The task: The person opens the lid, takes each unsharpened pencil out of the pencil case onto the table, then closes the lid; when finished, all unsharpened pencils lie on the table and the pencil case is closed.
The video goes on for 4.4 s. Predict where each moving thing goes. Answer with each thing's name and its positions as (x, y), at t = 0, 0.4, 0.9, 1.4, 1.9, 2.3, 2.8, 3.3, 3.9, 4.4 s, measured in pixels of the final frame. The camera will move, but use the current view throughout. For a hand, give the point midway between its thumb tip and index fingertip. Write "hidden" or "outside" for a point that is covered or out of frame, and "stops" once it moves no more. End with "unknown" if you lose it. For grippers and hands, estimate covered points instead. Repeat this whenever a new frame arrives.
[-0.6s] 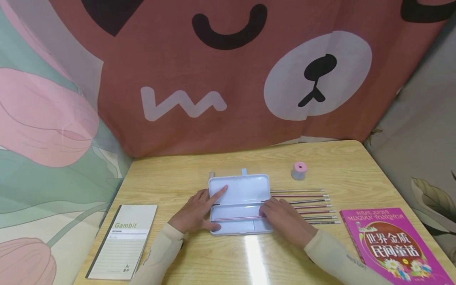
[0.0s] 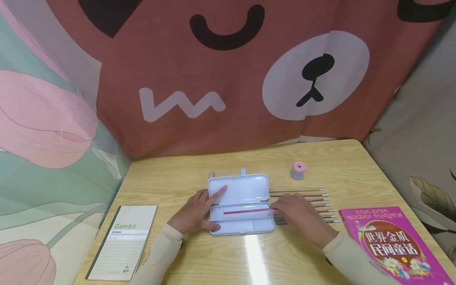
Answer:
light blue pencil case: (241, 205) (241, 205) (241, 205) (241, 205) (241, 205) (241, 205) (241, 206) (242, 208) (241, 218) (241, 219)
red striped unsharpened pencil: (253, 211) (287, 208) (309, 227) stops
left hand: (224, 208) (223, 208) (224, 208) (224, 208) (224, 208) (223, 200) (225, 199) (225, 201) (235, 199) (243, 208)
right hand: (278, 211) (314, 212) (337, 229) (335, 231) (329, 226) (300, 210) (264, 197) (259, 200) (249, 210) (242, 218)

